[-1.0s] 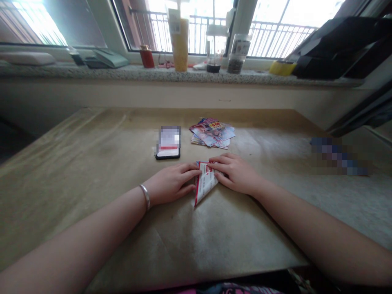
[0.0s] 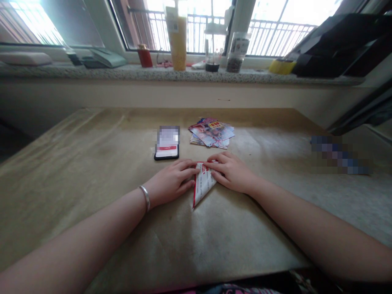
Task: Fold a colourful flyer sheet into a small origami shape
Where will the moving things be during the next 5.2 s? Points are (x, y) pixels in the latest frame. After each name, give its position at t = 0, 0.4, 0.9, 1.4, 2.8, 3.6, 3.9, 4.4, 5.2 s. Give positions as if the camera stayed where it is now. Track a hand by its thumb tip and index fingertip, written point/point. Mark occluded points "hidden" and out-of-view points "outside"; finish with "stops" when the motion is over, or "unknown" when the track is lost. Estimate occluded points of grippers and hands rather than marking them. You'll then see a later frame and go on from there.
right hand: (211, 173)/(203, 166) (212, 172)/(204, 168) (212, 172)/(203, 167) (212, 172)/(202, 166) (214, 180)/(215, 180) (224, 184)/(222, 187) (223, 184)/(222, 187) (228, 178)/(225, 179) (236, 167)/(234, 169)

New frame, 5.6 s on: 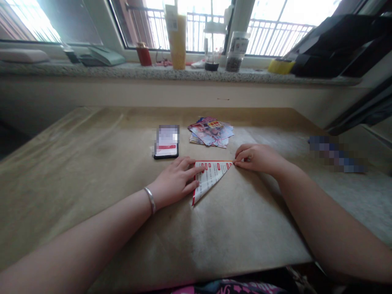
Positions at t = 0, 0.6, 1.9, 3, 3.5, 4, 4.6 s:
colourful flyer sheet with white printed back: (208, 176) (208, 176) (207, 167) (204, 166) stops
left hand: (199, 181)/(205, 169) (199, 181)/(205, 169) (201, 187)/(208, 184) (199, 183)/(207, 179) stops
right hand: (237, 163)/(237, 165) (239, 161)/(239, 164) (217, 175)/(212, 175) (213, 177)/(207, 175) (214, 175)/(207, 175) (215, 174)/(208, 175) (218, 174)/(206, 171)

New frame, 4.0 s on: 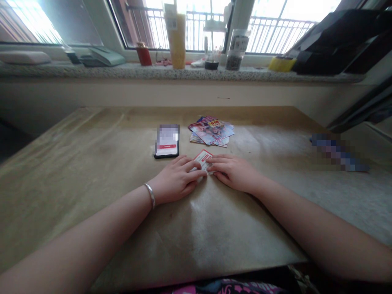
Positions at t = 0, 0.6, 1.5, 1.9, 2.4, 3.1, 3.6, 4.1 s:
left hand: (198, 182)/(206, 177) (195, 183)/(205, 177) (196, 182)/(204, 178) (193, 181)/(200, 179) (187, 179)/(194, 181) (172, 180)/(181, 185) (167, 180)/(175, 188) (165, 180)/(166, 188)
right hand: (215, 173)/(208, 174) (218, 173)/(206, 170) (219, 174)/(203, 166) stops

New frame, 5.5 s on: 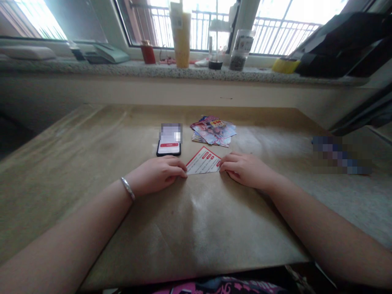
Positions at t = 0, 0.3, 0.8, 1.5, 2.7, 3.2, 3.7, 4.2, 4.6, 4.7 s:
colourful flyer sheet with white printed back: (205, 163) (203, 160) (205, 160) (205, 160) (207, 171) (206, 171) (204, 173) (203, 168) stops
left hand: (176, 174)/(186, 179) (176, 172)/(186, 175) (170, 169)/(180, 177) (168, 170)/(175, 177) (192, 179)/(201, 171) (193, 183)/(200, 174) (189, 180)/(198, 166) (196, 179)/(199, 168) stops
right hand: (229, 170)/(221, 173) (226, 166)/(215, 168) (241, 163)/(232, 170) (246, 160)/(240, 166) (225, 163)/(224, 160) (222, 166)/(218, 162) (216, 176)/(211, 164) (212, 185)/(207, 172) (212, 186)/(209, 178) (212, 187)/(209, 177)

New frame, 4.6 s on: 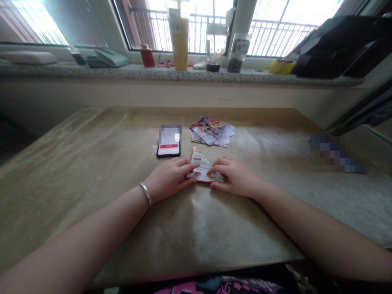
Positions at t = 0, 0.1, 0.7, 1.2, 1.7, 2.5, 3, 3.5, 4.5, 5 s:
colourful flyer sheet with white printed back: (202, 168) (202, 168) (204, 162) (211, 162) (210, 161) (208, 165) (206, 169) (205, 169) (203, 163) (204, 160)
left hand: (196, 179)/(199, 166) (195, 179)/(199, 166) (190, 175)/(192, 173) (192, 179)/(199, 176) (191, 176)/(200, 173) (189, 175)/(197, 171) (188, 174)/(193, 169) (187, 176)/(190, 171) (183, 168)/(186, 162) (181, 166)/(182, 166)
right hand: (211, 186)/(208, 177) (211, 186)/(208, 177) (218, 170)/(218, 172) (225, 162)/(228, 165) (228, 164)/(232, 169) (222, 166)/(211, 162) (226, 175)/(208, 169) (225, 178)/(210, 171) (225, 168)/(218, 156) (225, 162)/(223, 162)

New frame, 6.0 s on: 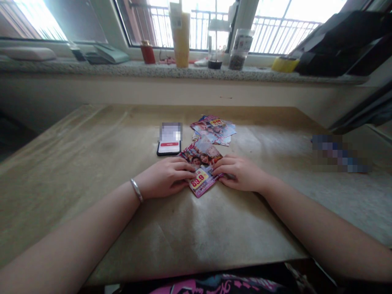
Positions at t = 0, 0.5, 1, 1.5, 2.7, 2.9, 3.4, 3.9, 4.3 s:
left hand: (190, 181)/(200, 179) (190, 186)/(200, 179) (196, 193)/(205, 180) (196, 182)/(197, 181) (192, 167)/(185, 169) (192, 167)/(186, 168) (191, 167)/(186, 167) (188, 177)/(188, 175) (188, 177)/(188, 173)
right hand: (222, 178)/(213, 178) (216, 177)/(211, 179) (216, 177)/(213, 180) (215, 175)/(211, 177) (214, 171)/(206, 172) (214, 170)/(206, 168) (213, 171)/(205, 172) stops

